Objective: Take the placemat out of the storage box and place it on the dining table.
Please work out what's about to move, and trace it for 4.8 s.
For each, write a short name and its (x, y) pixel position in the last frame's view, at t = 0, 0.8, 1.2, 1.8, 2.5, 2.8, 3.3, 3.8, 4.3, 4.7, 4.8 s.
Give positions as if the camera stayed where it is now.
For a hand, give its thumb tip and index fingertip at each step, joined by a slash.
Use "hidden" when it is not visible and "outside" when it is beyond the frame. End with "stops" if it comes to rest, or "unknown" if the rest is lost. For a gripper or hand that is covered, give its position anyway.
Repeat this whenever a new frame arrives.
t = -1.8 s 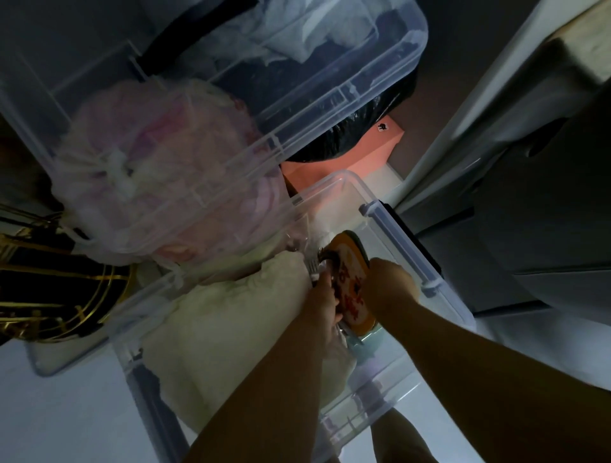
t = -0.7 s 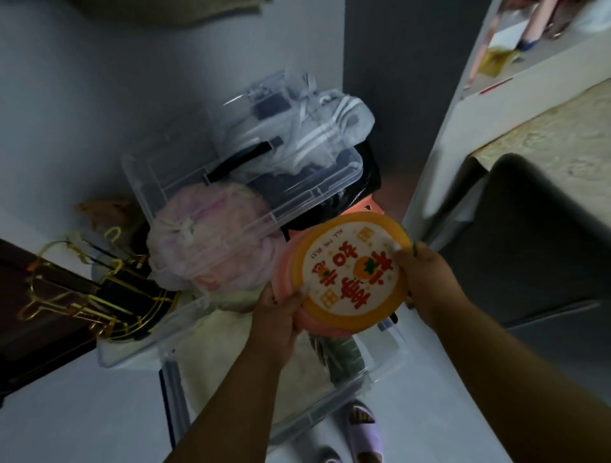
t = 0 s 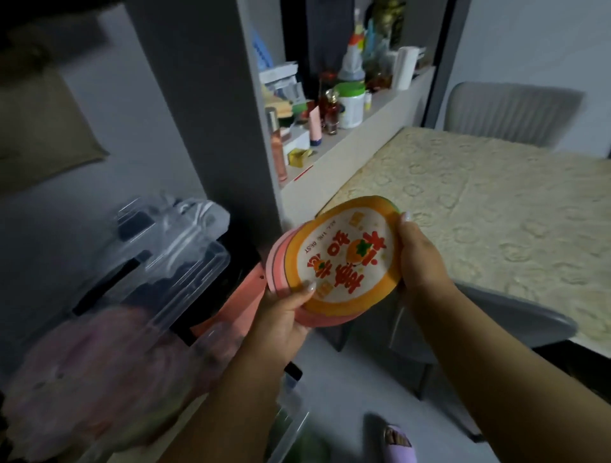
green-rimmed round placemat: (349, 252) (453, 245) (448, 243) stops
orange-rimmed round placemat: (343, 256) (390, 193) (427, 198) (570, 229) outside stops
coral red cartoon placemat: (327, 267) (387, 189) (422, 192) (555, 221) outside outside outside outside hidden outside outside
pink-rimmed white placemat: (319, 269) (383, 185) (416, 189) (542, 218) outside outside outside outside outside outside outside
left hand: (322, 289)/(313, 259) (382, 193)/(374, 182) (413, 196)/(409, 183) (518, 200)/(520, 206) outside outside outside outside outside outside outside
right hand: (400, 211)/(372, 225) (488, 258)/(483, 263) (502, 218)/(499, 236) outside outside outside outside unknown

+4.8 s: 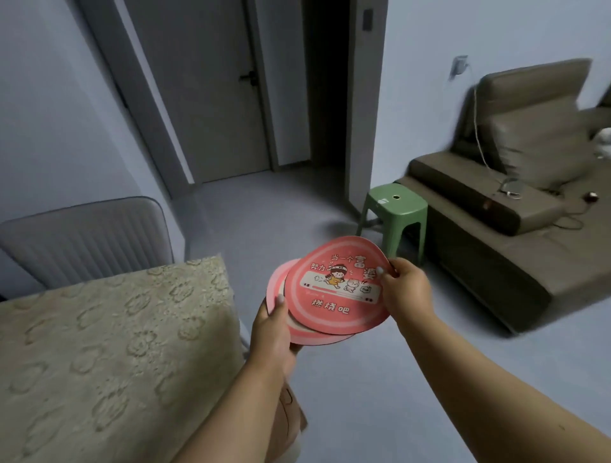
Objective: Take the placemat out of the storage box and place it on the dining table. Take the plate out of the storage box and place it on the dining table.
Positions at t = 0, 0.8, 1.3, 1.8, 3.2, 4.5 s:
coral red cartoon placemat: (340, 285) (232, 188) (154, 157) (71, 166) outside outside
pink-rimmed white placemat: (313, 304) (221, 209) (147, 179) (64, 193) (54, 316) (54, 316)
left hand: (282, 295)/(289, 285) (215, 202)/(209, 195) (141, 173)/(136, 169) (60, 182)/(55, 180) outside outside
right hand: (379, 267)/(374, 266) (248, 172)/(244, 173) (166, 142)/(163, 143) (73, 157)/(74, 157) outside outside

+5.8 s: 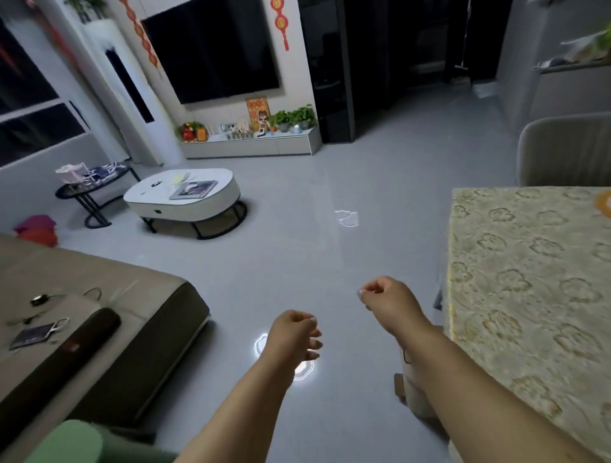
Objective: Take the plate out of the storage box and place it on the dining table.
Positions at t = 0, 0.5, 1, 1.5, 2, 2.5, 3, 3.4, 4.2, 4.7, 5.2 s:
left hand: (311, 326)/(318, 326) (309, 203)/(312, 203) (358, 153)/(360, 156) (422, 116)/(423, 117) (492, 91)/(493, 92) (610, 77)/outside outside outside outside outside outside
right hand: (359, 289)/(360, 294) (346, 191)/(346, 194) (404, 145)/(403, 146) (470, 103)/(469, 105) (532, 77)/(532, 78) outside outside outside outside outside outside

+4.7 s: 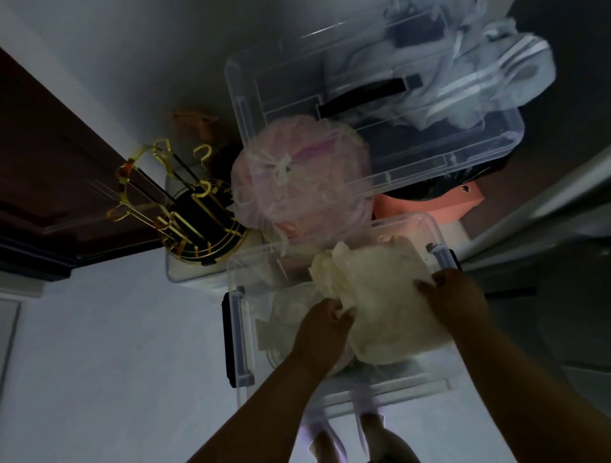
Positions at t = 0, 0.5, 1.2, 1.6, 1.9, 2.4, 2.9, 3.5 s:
pair of clear glasses: (289, 320) (289, 320) (290, 317) (291, 317) (292, 318) (290, 323) (354, 288) (376, 282)
pair of clear glasses: hidden (324, 337) (328, 327) (329, 328) (329, 329) (330, 326) (404, 300) (407, 308)
left hand: (353, 308)/(348, 319) (302, 343)/(307, 310) (295, 342)/(300, 304) (306, 337)/(309, 304) (292, 329)/(297, 316) (276, 358)/(282, 343) (359, 286)/(357, 274) (382, 281)/(377, 268)
right hand: (415, 279)/(427, 284) (312, 346)/(310, 340) (327, 314)/(332, 300) (327, 342)/(342, 291) (333, 354)/(336, 335) (332, 344)/(335, 335) (401, 318)/(405, 308) (405, 302)/(410, 299)

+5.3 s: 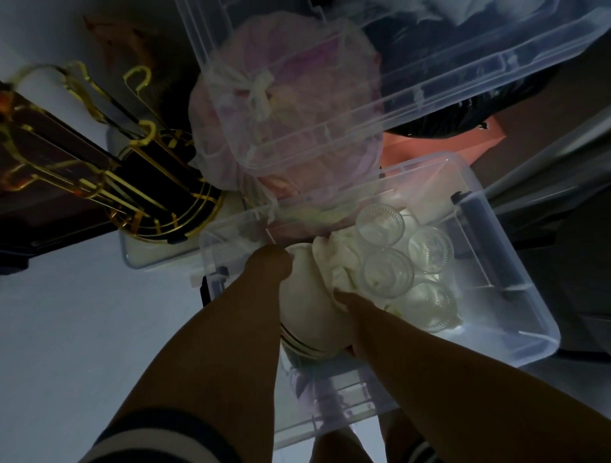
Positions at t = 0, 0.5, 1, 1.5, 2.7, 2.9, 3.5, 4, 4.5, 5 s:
white gold-rimmed plate: (313, 296) (308, 300) (287, 298) (371, 247) hidden hidden hidden outside outside outside
white gold-rimmed plate: (311, 304) (305, 305) (283, 300) (348, 247) outside outside outside outside outside hidden
stack of two white gold-rimmed plates: (309, 310) (304, 314) (289, 315) (372, 266) hidden hidden outside outside outside hidden
left hand: (288, 248)/(272, 253) (270, 256)/(261, 253) (222, 246)/(193, 237) (276, 239)/(270, 231) unknown
right hand: (322, 285)/(333, 300) (320, 297)/(333, 310) (344, 289)/(336, 299) (482, 193)/(454, 190) unknown

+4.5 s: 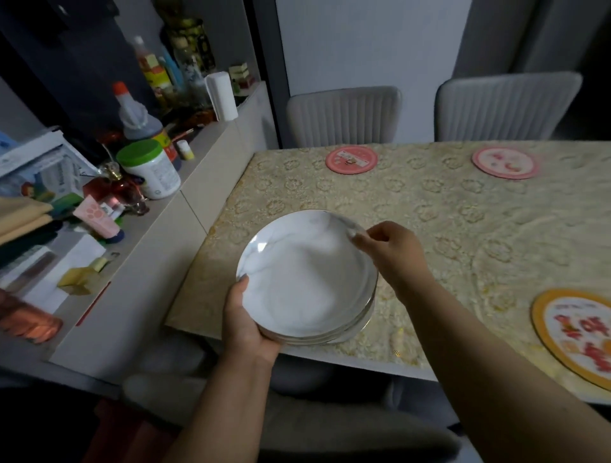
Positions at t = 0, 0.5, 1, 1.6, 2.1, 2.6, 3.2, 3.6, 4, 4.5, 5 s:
white gold-rimmed plate: (306, 273) (437, 273) outside (590, 329) (583, 323) (583, 323) (583, 323) hidden hidden hidden hidden
stack of two white gold-rimmed plates: (307, 282) (409, 294) (514, 288) (531, 289) outside outside outside outside outside outside (604, 33)
left hand: (254, 274)/(271, 260) (351, 258)/(381, 260) (460, 270)/(473, 263) (486, 285)/(491, 274) outside outside outside outside outside outside (587, 30)/(587, 31)
right hand: (351, 229)/(364, 244) (539, 238)/(534, 248) outside outside outside outside outside outside outside outside outside

